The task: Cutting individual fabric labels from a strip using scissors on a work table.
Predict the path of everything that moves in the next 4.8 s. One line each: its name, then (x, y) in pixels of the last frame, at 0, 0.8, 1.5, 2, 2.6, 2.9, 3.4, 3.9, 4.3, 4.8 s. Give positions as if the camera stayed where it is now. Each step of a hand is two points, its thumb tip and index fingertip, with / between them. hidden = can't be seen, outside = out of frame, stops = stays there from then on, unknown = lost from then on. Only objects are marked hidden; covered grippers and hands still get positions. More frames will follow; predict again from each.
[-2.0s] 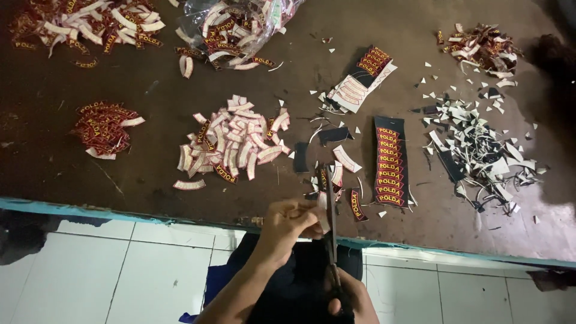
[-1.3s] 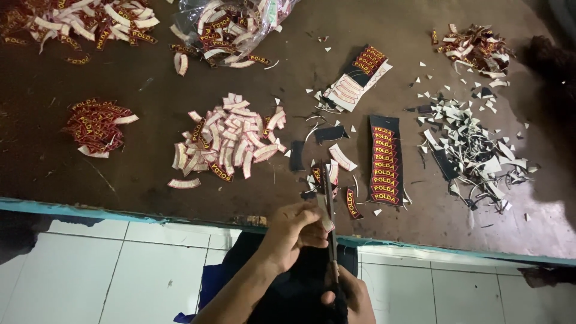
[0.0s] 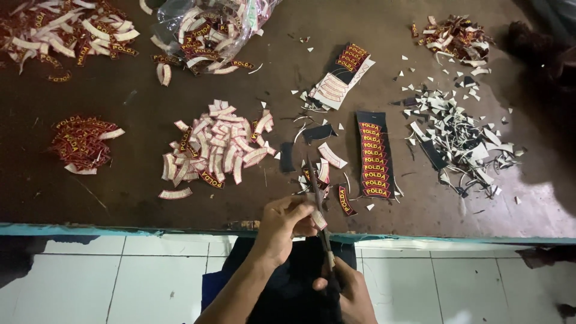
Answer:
large metal scissors: (326, 241) (342, 235) (338, 240) (333, 240) stops
curved POLDA fabric label: hidden hidden (307, 173) (304, 170) (298, 184) (304, 191) (308, 188) (307, 203) stops
left hand: (312, 205)/(318, 203) (303, 185)/(325, 169) (318, 183)/(310, 161) (304, 180)/(303, 169) (314, 189)/(313, 177) (319, 201)/(319, 189) (305, 195)/(308, 175) (315, 204)/(317, 200) (315, 209)/(318, 206) (318, 207)/(320, 204)
right hand: (312, 276)/(326, 283) (332, 270)/(330, 280) (334, 276)/(324, 277) (328, 280)/(323, 282) (336, 291)/(321, 290) (337, 290)/(326, 291) (329, 286)/(325, 289) (333, 290)/(322, 291) (333, 289)/(325, 293) (330, 288)/(332, 295)

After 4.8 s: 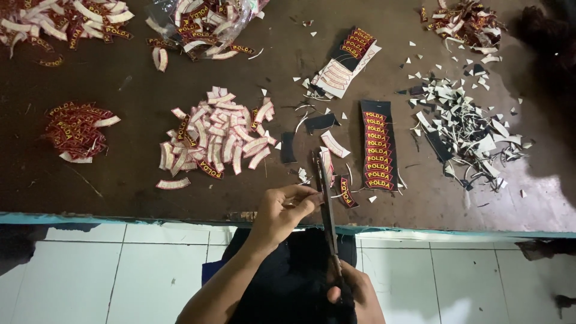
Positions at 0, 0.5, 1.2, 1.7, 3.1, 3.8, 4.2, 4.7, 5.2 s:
curved POLDA fabric label: (309, 199) (305, 192) (302, 186) (301, 186) (306, 177) (311, 181) (314, 184) (316, 186) (321, 193)
left hand: (319, 201)/(322, 197) (306, 185)/(312, 187) (310, 195)/(303, 186) (307, 198)/(303, 185) (305, 191)/(304, 178) (307, 193)/(300, 177) (308, 197)/(300, 181) (313, 199)/(300, 182) (316, 205)/(306, 190)
right hand: (331, 284)/(333, 289) (329, 273)/(335, 286) (335, 289)/(326, 287) (335, 286)/(326, 286) (336, 296)/(331, 296) (329, 287)/(333, 292) (327, 286)/(329, 289) (316, 280)/(324, 285) (318, 282)/(323, 281)

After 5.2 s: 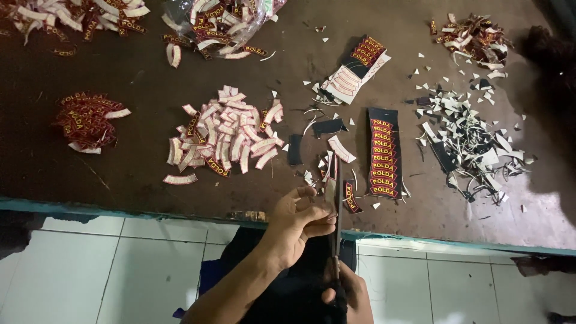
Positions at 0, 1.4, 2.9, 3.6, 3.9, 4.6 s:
large metal scissors: (336, 238) (338, 238) (361, 235) (350, 239) (342, 237) (337, 236)
curved POLDA fabric label: (329, 196) (335, 215) hidden hidden hidden hidden
curved POLDA fabric label: hidden hidden (331, 165) (336, 173) (319, 178) (318, 171)
left hand: (325, 208)/(314, 193) (330, 202)/(336, 201) (347, 167)/(319, 162) (338, 175)/(342, 158) (333, 187)/(329, 160) (333, 184)/(334, 179)
right hand: (323, 285)/(326, 284) (329, 286)/(332, 285) (349, 275)/(345, 280) (355, 284)/(334, 283) (341, 281)/(336, 286) (329, 277)/(328, 287)

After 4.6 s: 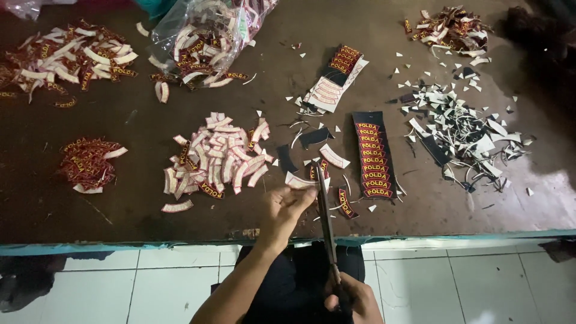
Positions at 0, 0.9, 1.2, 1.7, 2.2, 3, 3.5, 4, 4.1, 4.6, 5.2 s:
curved POLDA fabric label: (301, 183) (303, 195) (304, 196) (305, 196) (303, 196) (289, 182) (303, 192) (307, 192) (306, 192) (305, 191) (312, 196)
left hand: (314, 194)/(316, 189) (311, 208)/(317, 207) (313, 209)/(318, 203) (314, 209)/(318, 206) (314, 208)/(318, 204) (295, 197)/(302, 192) (301, 205)/(304, 202) (305, 208)/(308, 206) (305, 207)/(308, 205) (304, 207)/(308, 209) (311, 211)/(314, 211)
right hand: (325, 288)/(328, 298) (341, 300)/(330, 299) (340, 294)/(333, 299) (339, 297)/(334, 298) (331, 291)/(337, 302) (340, 303)/(330, 303) (339, 303)/(330, 305) (333, 296)/(332, 302) (335, 297)/(331, 301) (329, 292)/(331, 298) (337, 296)/(328, 296)

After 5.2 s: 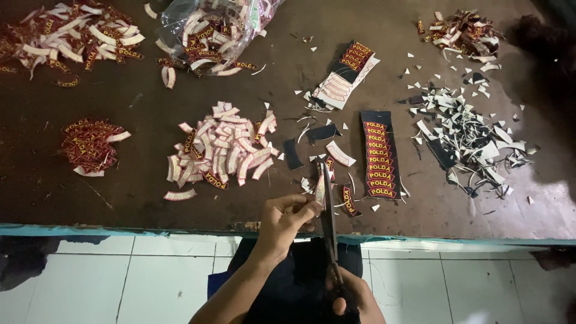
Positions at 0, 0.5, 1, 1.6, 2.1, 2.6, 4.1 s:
large metal scissors: (330, 241) (330, 240) (332, 242) (335, 244) (338, 242) (338, 240) (343, 239)
curved POLDA fabric label: (320, 192) (319, 192) (321, 194) (321, 201) (326, 209) (329, 208) (324, 208)
left hand: (319, 206)/(321, 206) (317, 207)/(322, 203) (322, 211)/(325, 206) (317, 201)/(320, 196) (322, 205)/(326, 203) (323, 205)/(330, 204) (318, 203)/(324, 195)
right hand: (340, 293)/(329, 292) (332, 288)/(329, 291) (328, 286)/(330, 288) (328, 289)/(335, 296) (336, 289)/(337, 294) (327, 288)/(335, 293) (329, 280)/(341, 290)

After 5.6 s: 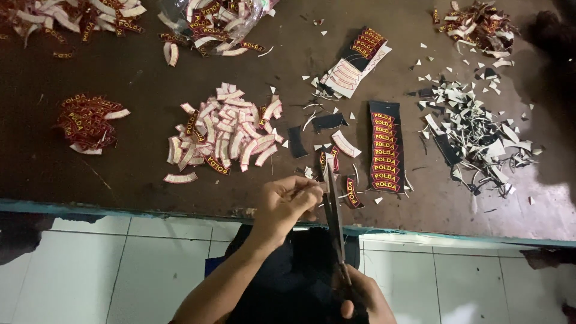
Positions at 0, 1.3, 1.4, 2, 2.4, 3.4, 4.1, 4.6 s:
large metal scissors: (337, 243) (337, 235) (337, 235) (353, 236) (359, 236) (350, 234) (336, 234) (338, 229)
curved POLDA fabric label: (328, 167) (328, 167) (328, 167) (328, 167) (328, 167) (323, 158) (308, 166) (313, 172)
left hand: (317, 193)/(322, 192) (319, 198)/(326, 197) (320, 198)/(324, 197) (311, 187)/(309, 180) (258, 148)/(237, 120) (311, 161)/(311, 156) (321, 178)/(323, 172) (325, 187)/(329, 186)
right hand: (347, 299)/(337, 295) (342, 287)/(340, 290) (340, 285)/(341, 290) (359, 290)/(340, 282) (347, 275)/(336, 256) (346, 275)/(336, 277) (332, 279)/(331, 287) (345, 284)/(333, 282)

